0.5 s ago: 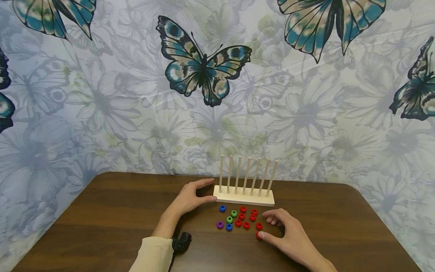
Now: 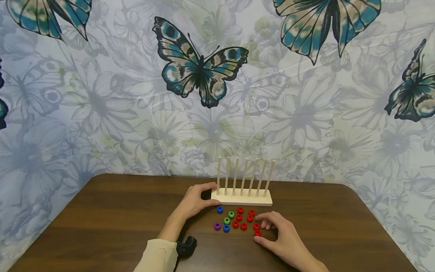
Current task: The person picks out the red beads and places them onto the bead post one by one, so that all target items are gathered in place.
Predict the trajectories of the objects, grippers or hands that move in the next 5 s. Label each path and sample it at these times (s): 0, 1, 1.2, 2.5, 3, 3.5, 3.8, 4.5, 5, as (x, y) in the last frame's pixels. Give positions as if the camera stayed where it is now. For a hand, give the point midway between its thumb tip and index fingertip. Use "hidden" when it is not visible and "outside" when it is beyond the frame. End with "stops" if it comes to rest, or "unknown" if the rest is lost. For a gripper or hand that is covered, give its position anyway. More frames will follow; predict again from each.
red bead: (258, 234) (257, 173) (252, 158) (246, 159) (240, 194) stops
right hand: (249, 229) (251, 174) (246, 161) (239, 160) (251, 161) (261, 180) (249, 199) (242, 216) (243, 212)

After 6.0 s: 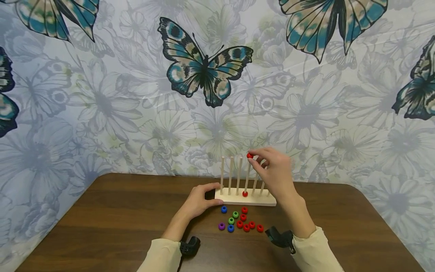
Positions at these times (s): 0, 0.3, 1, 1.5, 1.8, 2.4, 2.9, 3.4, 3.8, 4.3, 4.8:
red bead: (250, 156) (251, 157) (240, 192) stops
red bead: (245, 210) (245, 210) (245, 210) (245, 210) (245, 210) (243, 211) (244, 207) (249, 181) (250, 157) (245, 161) (240, 189)
right hand: (243, 157) (243, 159) (252, 161) (244, 193) (237, 208) (236, 212) (236, 208) (242, 182) (244, 157) (238, 161) (263, 160)

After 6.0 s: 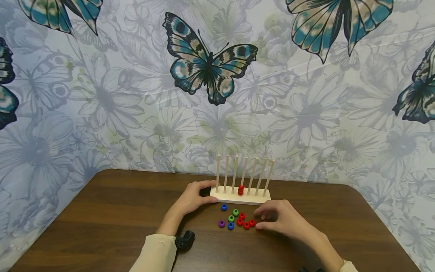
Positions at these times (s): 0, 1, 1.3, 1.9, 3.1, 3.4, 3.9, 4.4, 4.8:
red bead: hidden (261, 205) (258, 185) (248, 153) (242, 184) stops
red bead: (252, 223) (252, 223) (252, 223) (252, 223) (252, 223) (252, 223) (252, 223) (252, 222) (254, 211)
right hand: (249, 220) (253, 206) (250, 186) (241, 154) (275, 167) (275, 180) (247, 211) (243, 222) (245, 211)

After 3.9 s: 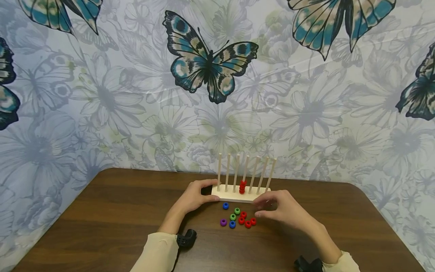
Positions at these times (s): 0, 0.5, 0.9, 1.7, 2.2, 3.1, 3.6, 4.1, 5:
red bead: (254, 221) (253, 220) (255, 209) (253, 157) (247, 156) (243, 179) stops
red bead: (243, 215) (243, 215) (243, 215) (243, 215) (243, 215) (243, 215) (243, 215) (244, 215) (250, 157)
right hand: (248, 209) (245, 221) (247, 209) (247, 159) (241, 157) (251, 186) (239, 210) (236, 215) (243, 158)

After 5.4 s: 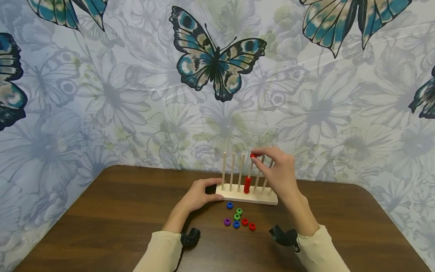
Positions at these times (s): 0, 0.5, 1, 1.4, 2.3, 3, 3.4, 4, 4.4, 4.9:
red bead: (253, 155) (249, 176) stops
red bead: (252, 227) (252, 227) (252, 227) (252, 227) (252, 225) (257, 205) (257, 182) (253, 155) (253, 155) (249, 172)
right hand: (246, 156) (258, 156) (266, 175) (261, 191) (244, 224) (249, 206) (250, 182) (247, 155) (246, 156) (253, 156)

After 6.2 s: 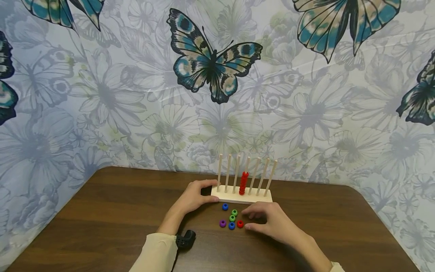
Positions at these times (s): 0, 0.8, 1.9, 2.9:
red bead: (240, 224) (242, 220) (248, 157) (246, 170)
right hand: (238, 220) (235, 221) (241, 158) (262, 157)

